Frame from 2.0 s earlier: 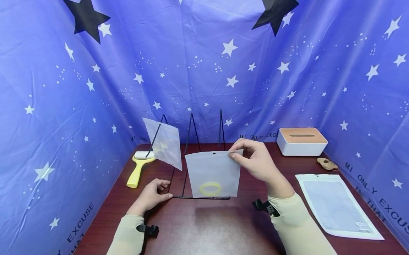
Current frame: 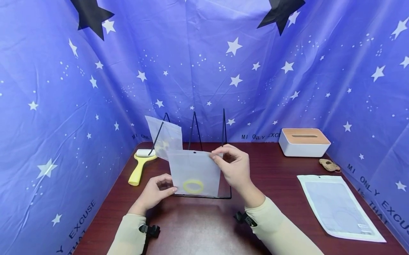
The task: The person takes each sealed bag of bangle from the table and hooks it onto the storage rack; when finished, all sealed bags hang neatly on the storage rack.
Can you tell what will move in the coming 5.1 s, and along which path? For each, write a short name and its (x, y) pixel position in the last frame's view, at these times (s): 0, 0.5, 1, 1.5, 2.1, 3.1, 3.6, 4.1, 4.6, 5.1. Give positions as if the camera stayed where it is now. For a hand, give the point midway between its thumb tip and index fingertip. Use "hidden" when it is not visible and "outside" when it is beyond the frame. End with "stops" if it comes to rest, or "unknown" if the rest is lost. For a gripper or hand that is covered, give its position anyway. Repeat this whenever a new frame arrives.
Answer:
frosted bag with yellow bangle: (195, 174) (189, 173) (187, 172) (189, 169) (189, 165) (189, 156) (190, 152) (191, 147) (192, 145) (193, 144)
left hand: (178, 188) (174, 187) (172, 186) (172, 183) (172, 179) (172, 169) (174, 164) (175, 160) stops
right hand: (215, 155) (208, 155) (206, 154) (207, 150) (210, 149) (211, 143) (211, 137) (212, 134) (212, 130) (213, 129)

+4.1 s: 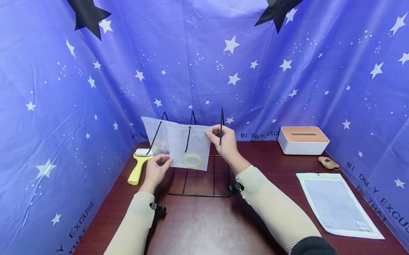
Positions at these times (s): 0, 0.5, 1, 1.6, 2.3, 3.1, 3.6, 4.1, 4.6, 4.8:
left hand: (174, 159) (175, 157) (175, 157) (176, 157) (175, 157) (173, 164) (168, 175) (168, 182) (173, 186) (173, 187)
right hand: (210, 133) (210, 129) (211, 128) (212, 129) (213, 132) (233, 141) (245, 149) (262, 145) (285, 137) (289, 136)

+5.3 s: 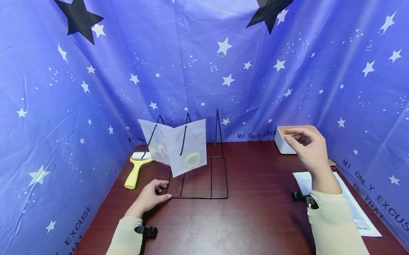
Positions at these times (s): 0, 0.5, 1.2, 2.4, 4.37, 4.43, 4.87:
white-edged clear sealed bag: (345, 203) (345, 203) (345, 203) (332, 203) hidden hidden (322, 203)
right hand: (291, 134) (296, 137) (311, 151) (332, 173) unknown

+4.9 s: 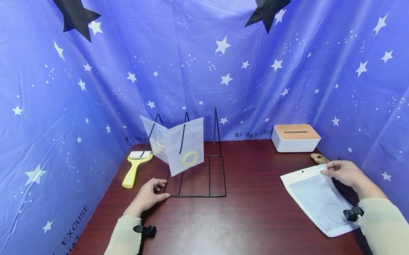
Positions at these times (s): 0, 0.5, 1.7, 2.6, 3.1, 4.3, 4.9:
white-edged clear sealed bag: (319, 199) (315, 199) (305, 190) (289, 179) (281, 175) (256, 173) (240, 175)
right hand: (328, 172) (326, 170) (327, 162) (320, 157) (313, 154) (290, 150) (272, 150)

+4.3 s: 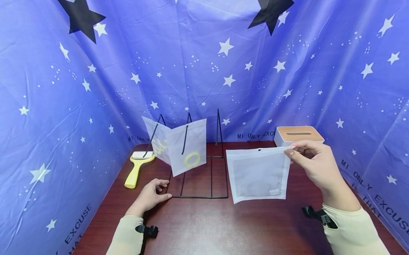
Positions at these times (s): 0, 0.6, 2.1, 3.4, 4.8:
white-edged clear sealed bag: (258, 175) (242, 177) (221, 176) (216, 171) (216, 170)
left hand: (172, 190) (172, 190) (172, 190) (178, 183) (198, 186)
right hand: (292, 151) (275, 151) (250, 151) (245, 149) (244, 147)

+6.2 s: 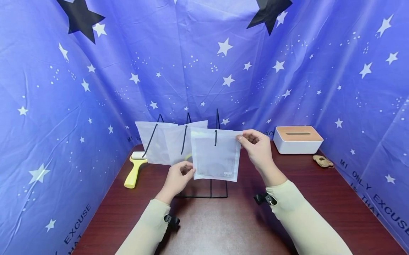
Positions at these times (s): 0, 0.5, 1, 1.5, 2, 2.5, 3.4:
white-edged clear sealed bag: (216, 154) (215, 151) (215, 148) stops
left hand: (198, 170) (197, 166) (198, 164) (198, 162) (198, 162) (198, 161) (195, 163)
right hand: (242, 136) (241, 133) (241, 130) (240, 127) (240, 127) (241, 127) (243, 132)

